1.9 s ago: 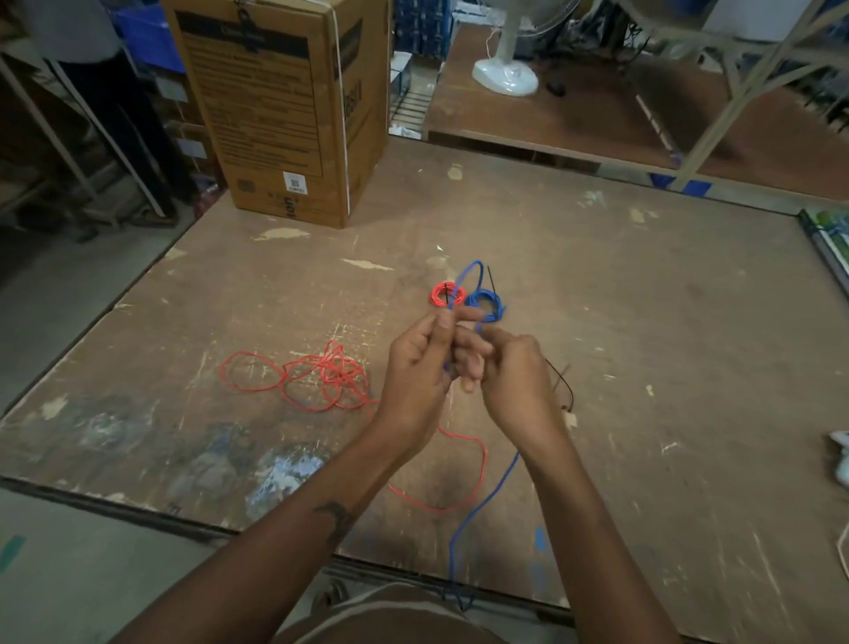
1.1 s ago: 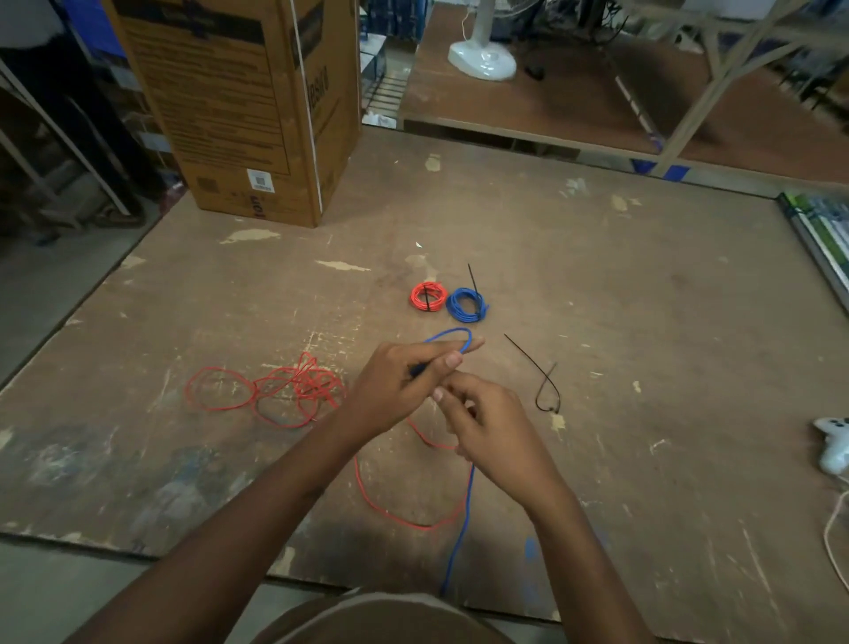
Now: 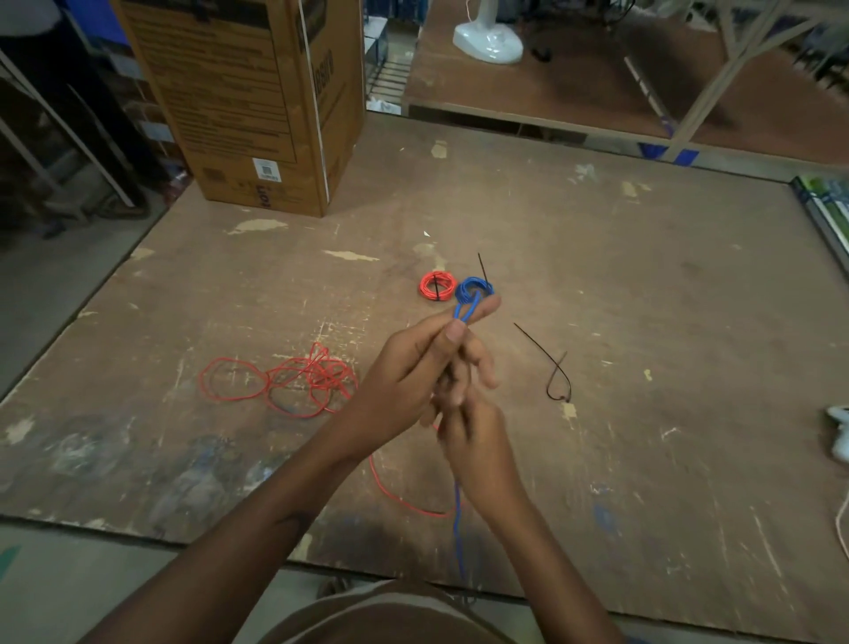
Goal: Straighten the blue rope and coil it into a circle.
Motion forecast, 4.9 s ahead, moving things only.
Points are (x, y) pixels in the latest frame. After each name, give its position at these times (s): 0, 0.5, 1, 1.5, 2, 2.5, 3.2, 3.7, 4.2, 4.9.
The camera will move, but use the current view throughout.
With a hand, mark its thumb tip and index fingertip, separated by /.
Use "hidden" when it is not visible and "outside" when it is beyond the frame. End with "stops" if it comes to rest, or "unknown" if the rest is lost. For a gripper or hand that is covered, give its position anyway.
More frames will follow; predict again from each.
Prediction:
blue rope: (463, 316) (440, 333) (464, 356) (473, 376) (489, 370) (473, 350) (510, 395) (478, 308) (509, 403) (478, 353)
left hand: (458, 321)/(492, 319) (448, 335)/(455, 343) (461, 359)/(497, 352) (466, 399)/(491, 391) (469, 391)/(502, 404) (474, 311)/(520, 330) (500, 379)/(537, 417) (472, 319)/(490, 352) (492, 378)/(539, 419) (501, 362)/(511, 367)
right hand: (445, 391)/(425, 392) (507, 427)/(485, 422) (556, 302)/(540, 311) (565, 300)/(545, 309) (524, 272)/(520, 284) (469, 405)/(445, 412) (549, 303)/(538, 308) (441, 462)/(419, 462) (574, 319)/(563, 324) (498, 465)/(472, 441)

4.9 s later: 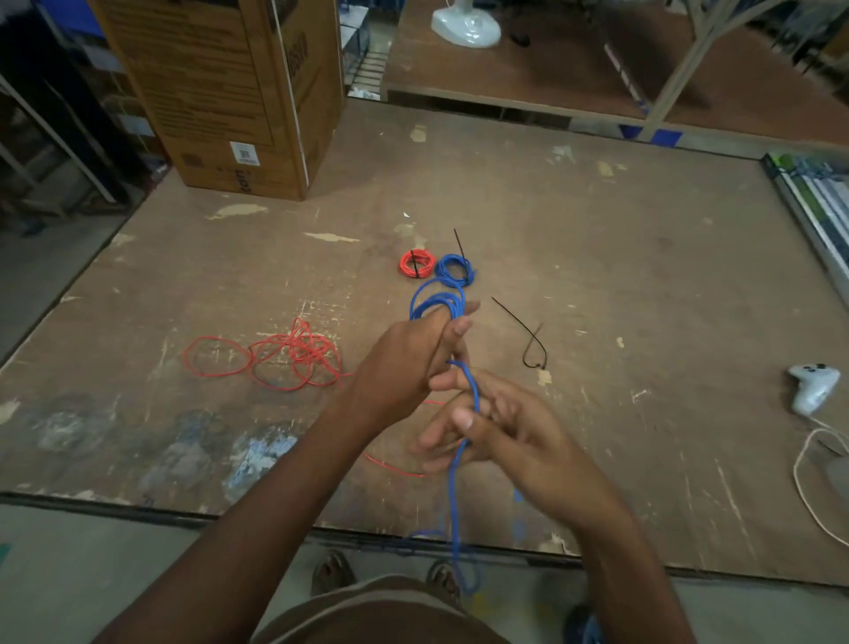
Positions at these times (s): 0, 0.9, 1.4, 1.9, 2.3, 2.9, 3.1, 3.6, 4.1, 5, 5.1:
blue rope: (440, 305) (399, 250) (448, 368) (412, 291) (438, 366) (430, 273) (395, 240) (451, 360) (418, 281) (413, 395) (427, 390)
left hand: (463, 314)/(476, 322) (400, 260)/(438, 277) (432, 344)/(468, 388) (415, 303)/(441, 314) (433, 337)/(458, 385) (410, 251)/(436, 315) (398, 245)/(421, 286) (434, 322)/(480, 375) (414, 283)/(451, 282) (420, 397)/(425, 431) (425, 389)/(436, 429)
right hand: (457, 402)/(435, 384) (385, 443)/(363, 424) (507, 290)/(492, 294) (397, 438)/(382, 433) (482, 355)/(468, 360) (416, 390)/(395, 401) (416, 404)/(390, 399) (480, 295)/(483, 295) (411, 409)/(396, 417) (499, 285)/(486, 316) (481, 290)/(474, 310)

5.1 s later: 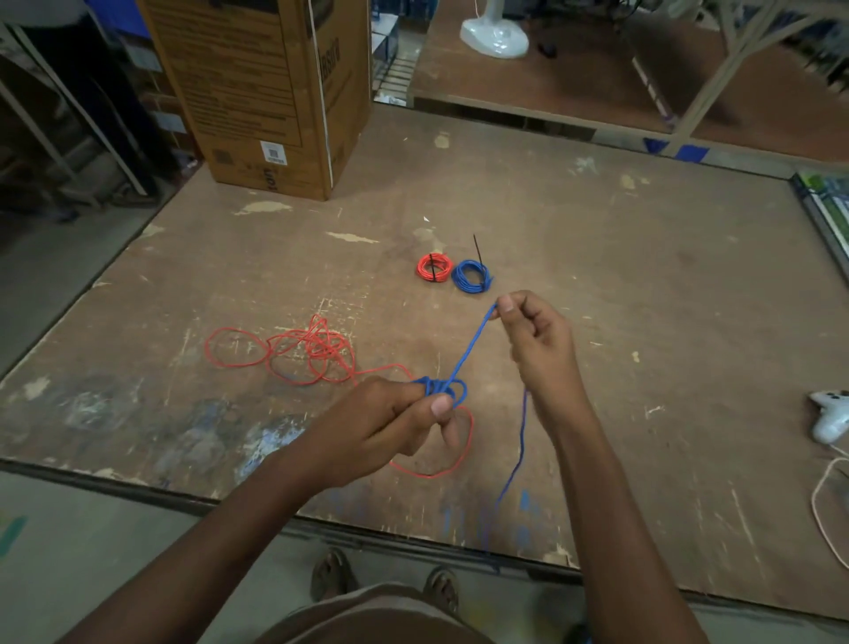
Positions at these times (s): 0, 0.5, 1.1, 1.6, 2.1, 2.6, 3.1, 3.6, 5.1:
blue rope: (442, 390) (416, 270) (442, 366) (418, 276) (454, 376) (428, 313) (457, 396) (463, 384) (484, 376)
left hand: (440, 388)/(449, 429) (417, 281)/(442, 317) (434, 333)/(463, 388) (427, 283)/(448, 325) (441, 340)/(474, 399) (429, 311)/(458, 343) (457, 366)/(482, 423) (445, 354)/(476, 399) (461, 348)/(463, 373)
right hand: (500, 296)/(492, 315) (419, 390)/(396, 415) (483, 302)/(475, 310) (411, 425)/(388, 441) (497, 307)/(487, 319) (400, 457)/(390, 438) (491, 353)/(481, 350) (516, 361)/(473, 355) (509, 337)/(481, 347)

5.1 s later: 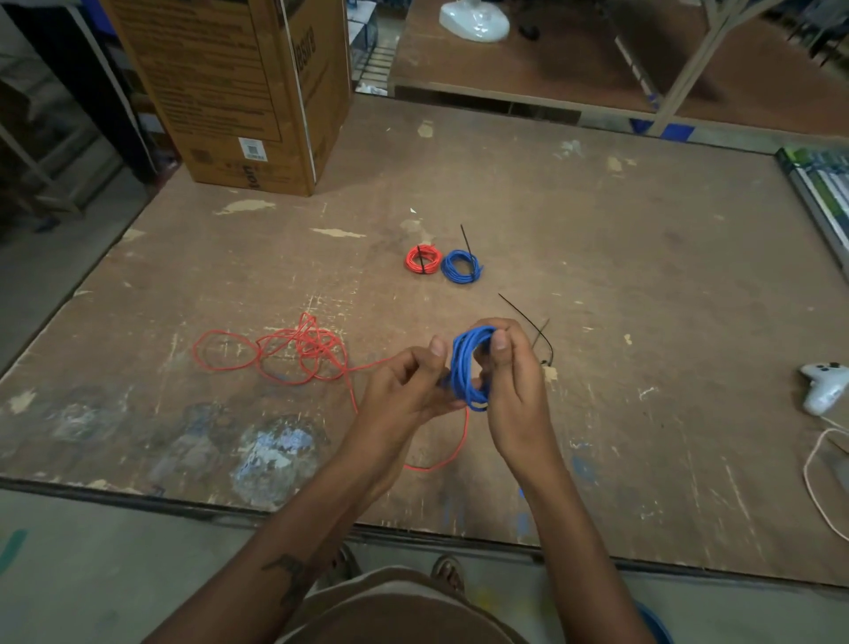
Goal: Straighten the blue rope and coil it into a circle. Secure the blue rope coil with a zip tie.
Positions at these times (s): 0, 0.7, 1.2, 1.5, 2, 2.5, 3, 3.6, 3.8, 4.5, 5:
blue rope: (475, 367) (433, 338) (405, 372) (405, 373) (447, 345) (471, 345) (491, 342) (512, 337) (518, 328) (512, 327) (509, 324)
black zip tie: (527, 319) (527, 319) (527, 319) (527, 319) (527, 319) (527, 319) (527, 319) (527, 319) (527, 319) (532, 304) (568, 297)
left hand: (450, 340)/(454, 365) (417, 321)/(431, 337) (404, 311)/(421, 340) (414, 332)/(425, 346) (435, 307)/(457, 308) (461, 295)/(495, 334) (486, 301)/(489, 333) (510, 304)/(522, 328) (514, 300)/(511, 320) (503, 298)/(501, 320) (500, 289)/(500, 316)
right hand: (498, 326)/(470, 338) (462, 325)/(435, 319) (423, 336)/(416, 348) (430, 332)/(436, 322) (477, 320)/(465, 298) (486, 330)/(483, 316) (509, 324)/(509, 329) (529, 318)/(522, 329) (541, 315)/(531, 324) (543, 322)/(536, 313) (547, 298)/(549, 304)

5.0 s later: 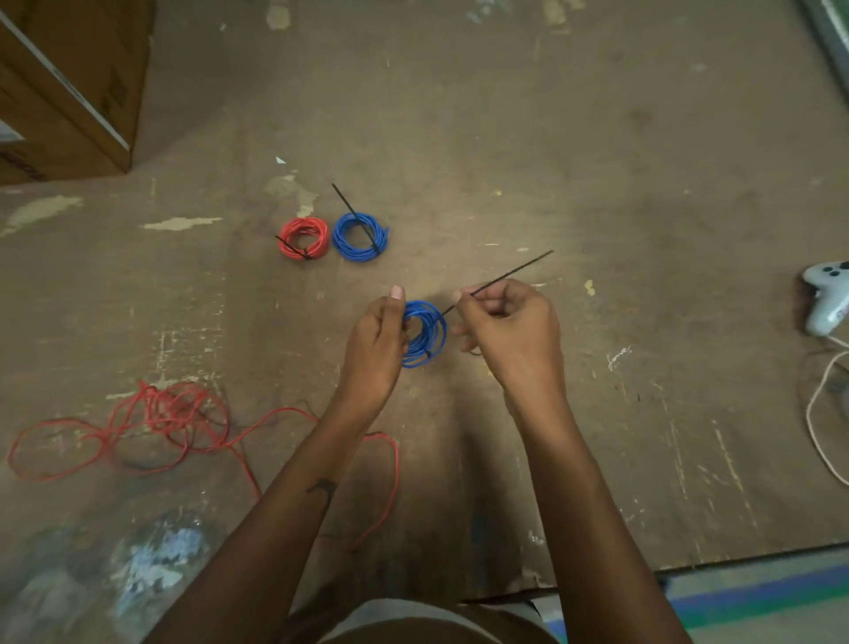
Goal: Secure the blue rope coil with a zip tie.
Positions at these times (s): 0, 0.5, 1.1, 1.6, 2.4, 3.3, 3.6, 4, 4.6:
blue rope: (419, 333) (376, 345) (356, 382) (333, 418) (320, 460) (318, 470) (307, 478) (300, 479) (291, 467)
black zip tie: (491, 284) (449, 334) (399, 396) (357, 443) (316, 497) (334, 433) (342, 442) (316, 418) (298, 418)
left hand: (397, 285)/(404, 325) (337, 299)/(355, 340) (312, 325)/(325, 376) (287, 368)/(301, 407) (284, 421)/(286, 457) (281, 419)/(307, 421) (275, 418)/(297, 428) (284, 423)/(307, 423) (285, 416)/(307, 409)
right hand: (462, 290)/(467, 297) (414, 340)/(422, 338) (378, 412)/(379, 408) (358, 445)/(350, 449) (319, 472)/(331, 493) (309, 476)/(298, 471) (321, 485)/(285, 473) (312, 443)/(307, 418) (292, 432)/(299, 444)

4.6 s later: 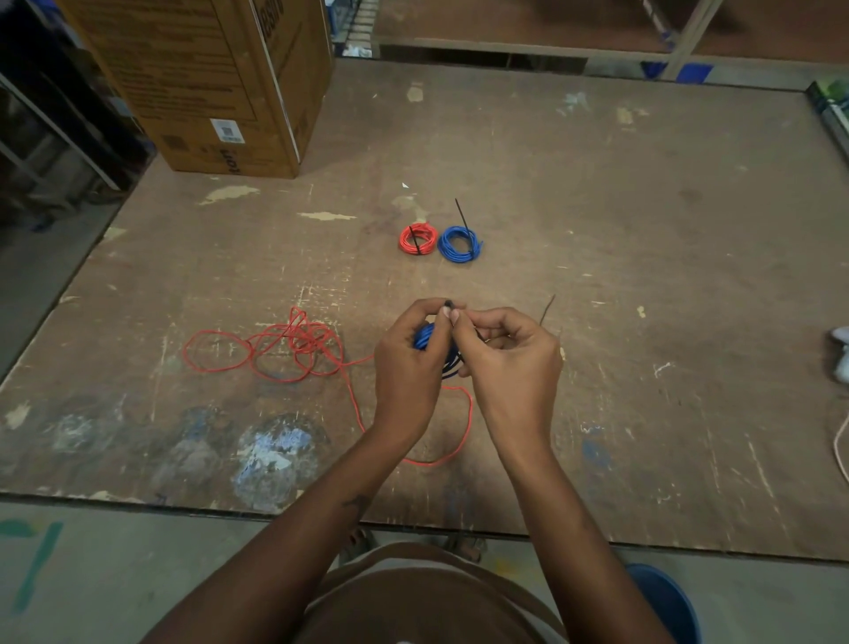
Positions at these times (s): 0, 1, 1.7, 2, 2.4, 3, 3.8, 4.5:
blue rope: (438, 348) (436, 340) (443, 356) (459, 399) (444, 409) (425, 394) (417, 361) (462, 270)
black zip tie: (451, 313) (455, 311) (467, 337) (475, 340) (459, 346) (441, 311) (419, 313) (436, 273)
left hand: (444, 309)/(456, 310) (447, 308)/(454, 306) (449, 325)/(462, 323) (459, 360)/(478, 373) (449, 373)/(461, 390) (434, 353)/(414, 374) (408, 311)/(410, 314) (440, 277)/(439, 270)
right hand: (459, 308)/(463, 316) (460, 303)/(463, 315) (456, 298)/(457, 310) (475, 274)/(470, 279) (467, 276)/(458, 287) (429, 317)/(416, 309) (424, 345)/(417, 336) (465, 298)/(460, 287)

